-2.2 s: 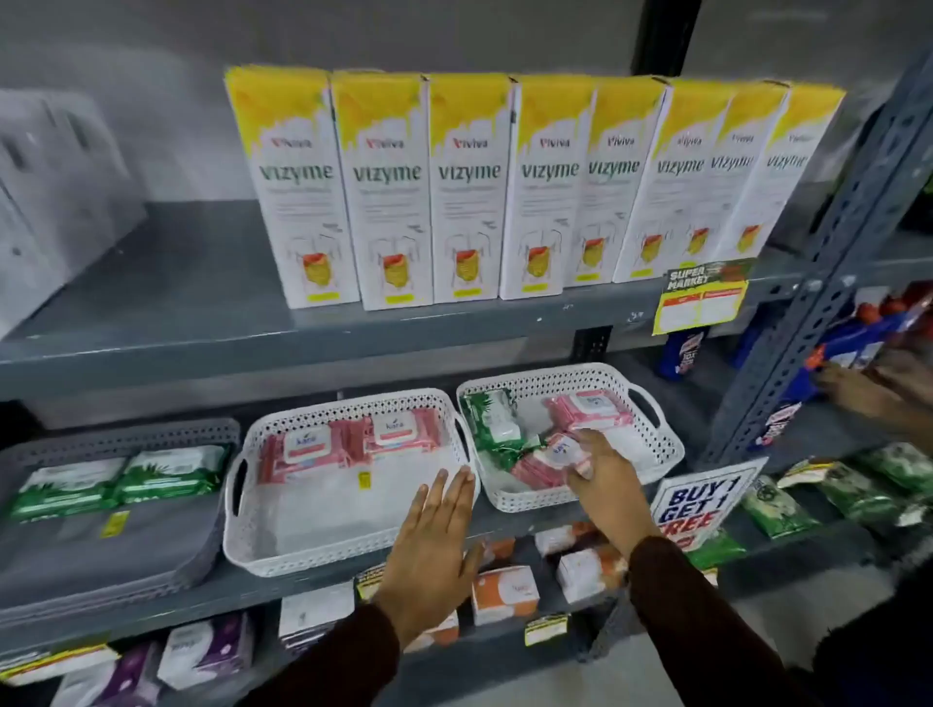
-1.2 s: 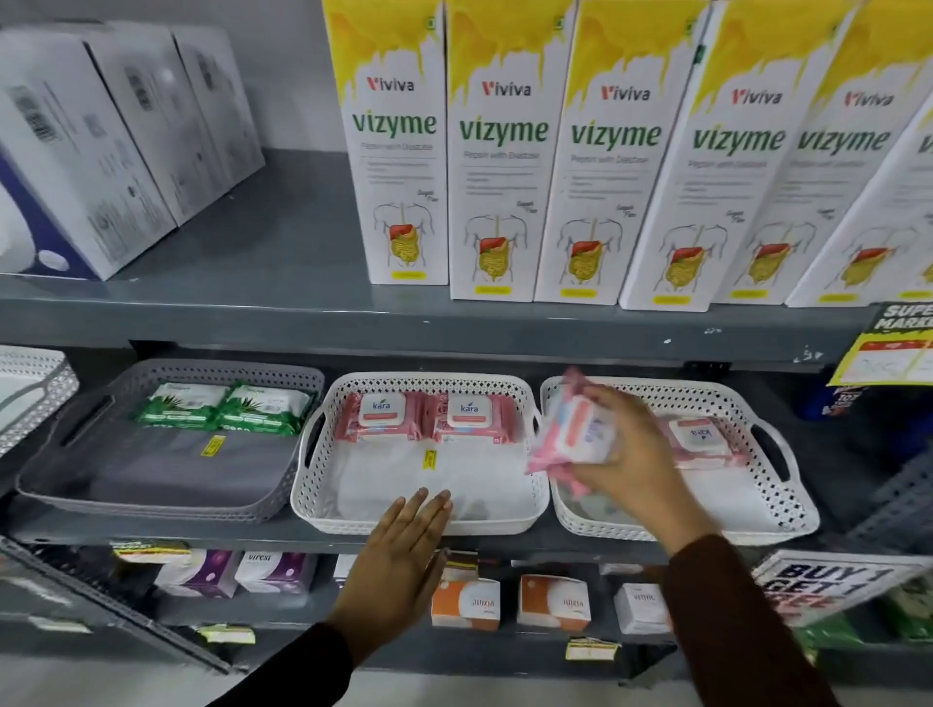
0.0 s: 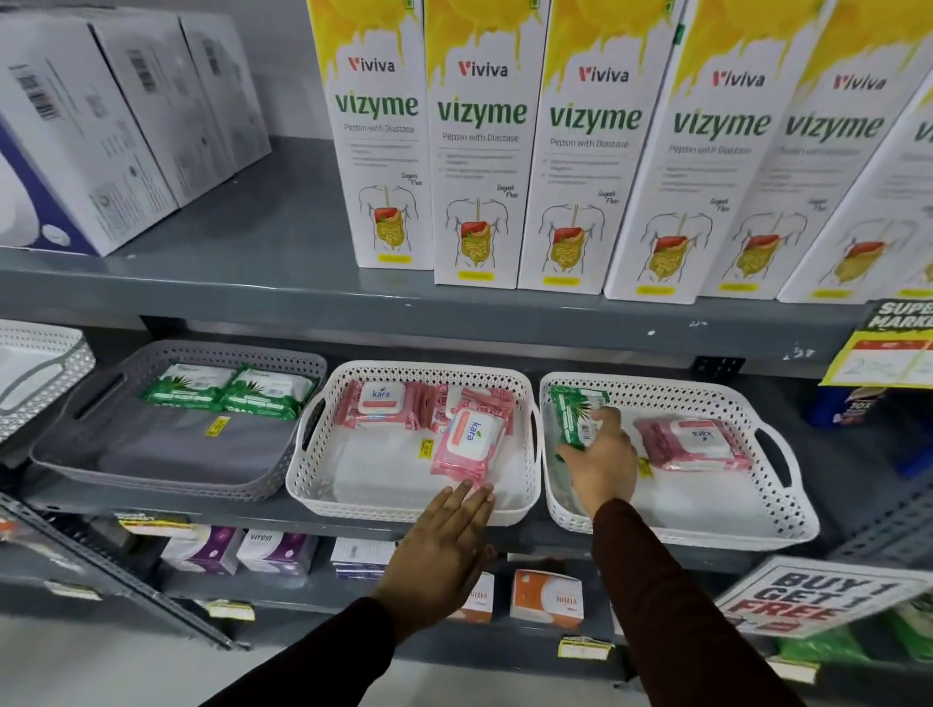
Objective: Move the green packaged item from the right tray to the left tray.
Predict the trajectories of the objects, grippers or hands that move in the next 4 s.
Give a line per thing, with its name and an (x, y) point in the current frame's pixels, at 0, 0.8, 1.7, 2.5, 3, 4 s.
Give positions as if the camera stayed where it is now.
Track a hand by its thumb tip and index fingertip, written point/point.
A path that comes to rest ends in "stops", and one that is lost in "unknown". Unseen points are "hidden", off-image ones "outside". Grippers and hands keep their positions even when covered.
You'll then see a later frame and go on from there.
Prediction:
green wipes pack: (579, 417) (244, 399) (176, 410) stops
green wipes pack: (587, 457) (587, 457) (587, 457) (595, 437) (439, 384) (227, 407)
left hand: (489, 547)/(490, 499) (199, 500)/(199, 467) (360, 519)/(371, 477) (461, 539)/(461, 499) (319, 523)/(327, 488) (151, 511)/(169, 484)
right hand: (557, 449)/(590, 422) (238, 434)/(257, 399) (460, 435)/(453, 423) (574, 458)/(622, 436) (412, 416)/(457, 383) (195, 412)/(209, 396)

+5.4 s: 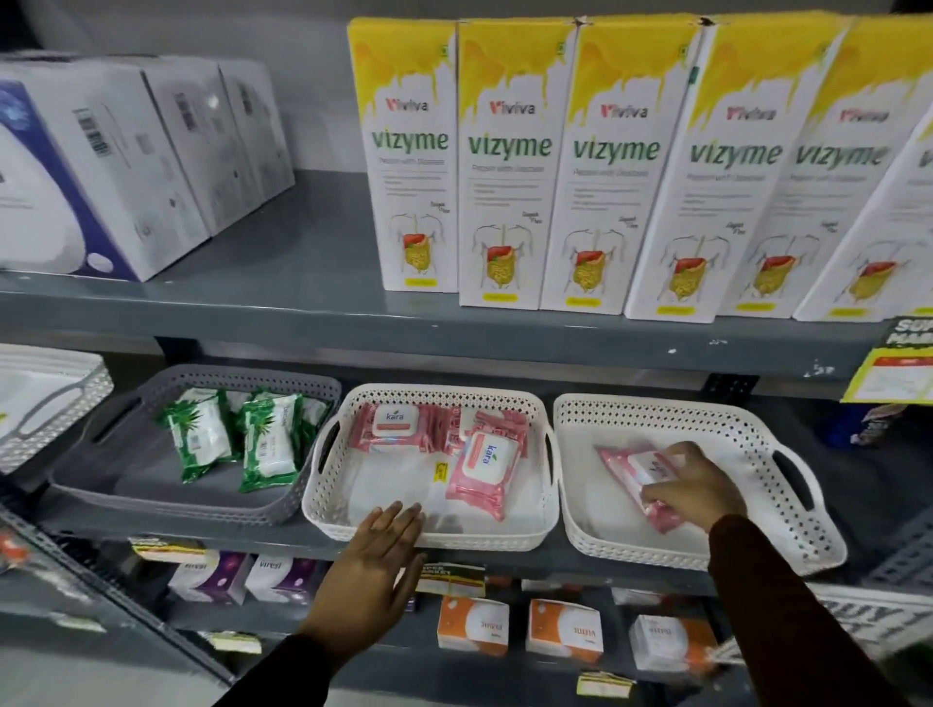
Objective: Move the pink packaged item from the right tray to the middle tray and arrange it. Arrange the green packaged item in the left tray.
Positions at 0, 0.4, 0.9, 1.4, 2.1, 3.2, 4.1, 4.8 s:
pink wipes pack: (487, 466) (475, 468) (461, 470) (482, 471) (479, 474) (477, 475) (497, 477) (497, 477)
green wipes pack: (200, 433) (200, 433) (200, 433) (200, 433) (200, 433) (200, 433) (161, 468) (165, 450)
green wipes pack: (271, 439) (271, 439) (271, 439) (271, 439) (271, 439) (271, 439) (235, 457) (242, 456)
pink wipes pack: (646, 483) (445, 442) (397, 457) (409, 475) (411, 479) (394, 471) (378, 469) (378, 469)
left hand: (420, 558)/(424, 520) (377, 552)/(377, 514) (372, 478)/(353, 503) (379, 446)/(430, 423) (419, 451)/(361, 426) (360, 466)/(375, 439) (131, 478)/(175, 439) (170, 446)/(186, 420)
right hand: (644, 504)/(662, 461) (434, 477)/(450, 426) (447, 447)/(429, 434) (492, 471)/(471, 426) (457, 461)/(512, 425) (470, 481)/(474, 445) (246, 484)/(252, 437) (234, 468)/(240, 426)

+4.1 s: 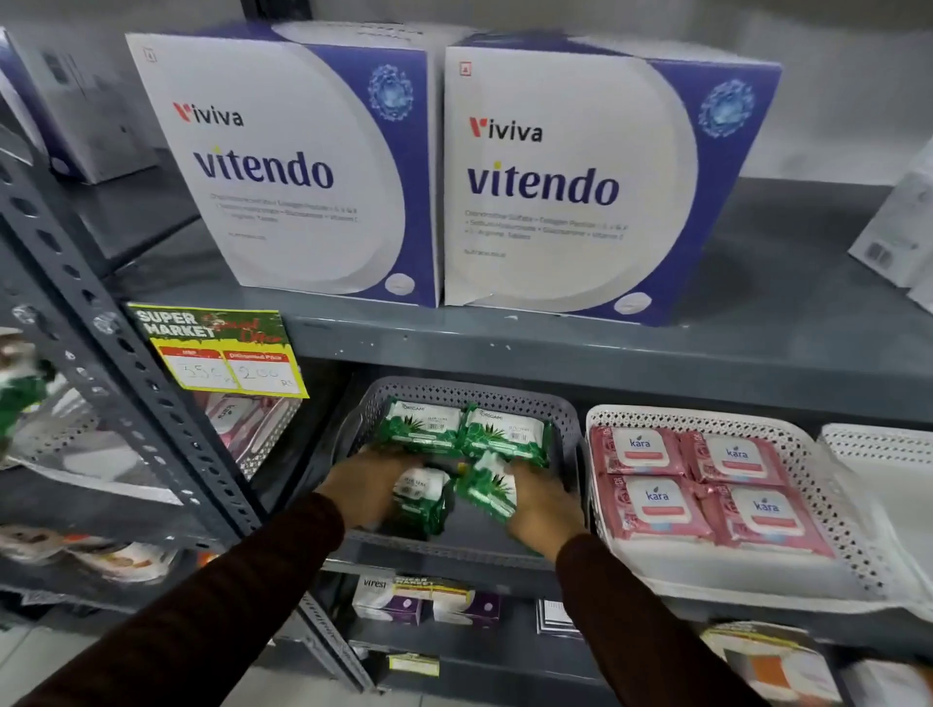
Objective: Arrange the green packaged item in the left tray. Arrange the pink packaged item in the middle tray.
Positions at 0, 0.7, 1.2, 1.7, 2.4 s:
pink wipes pack: (765, 518) (765, 518) (765, 518) (765, 518) (737, 519)
green wipes pack: (415, 496) (417, 476) (421, 477) (413, 476) (413, 476)
pink wipes pack: (656, 506) (656, 506) (656, 506) (656, 506) (689, 512)
left hand: (389, 507)/(422, 464) (425, 473)/(426, 441) (433, 447)/(427, 417) (623, 477)/(618, 438) (706, 489)/(684, 447)
right hand: (522, 521)/(508, 465) (495, 499)/(484, 450) (476, 450)/(491, 418) (689, 463)/(677, 433) (751, 492)/(761, 454)

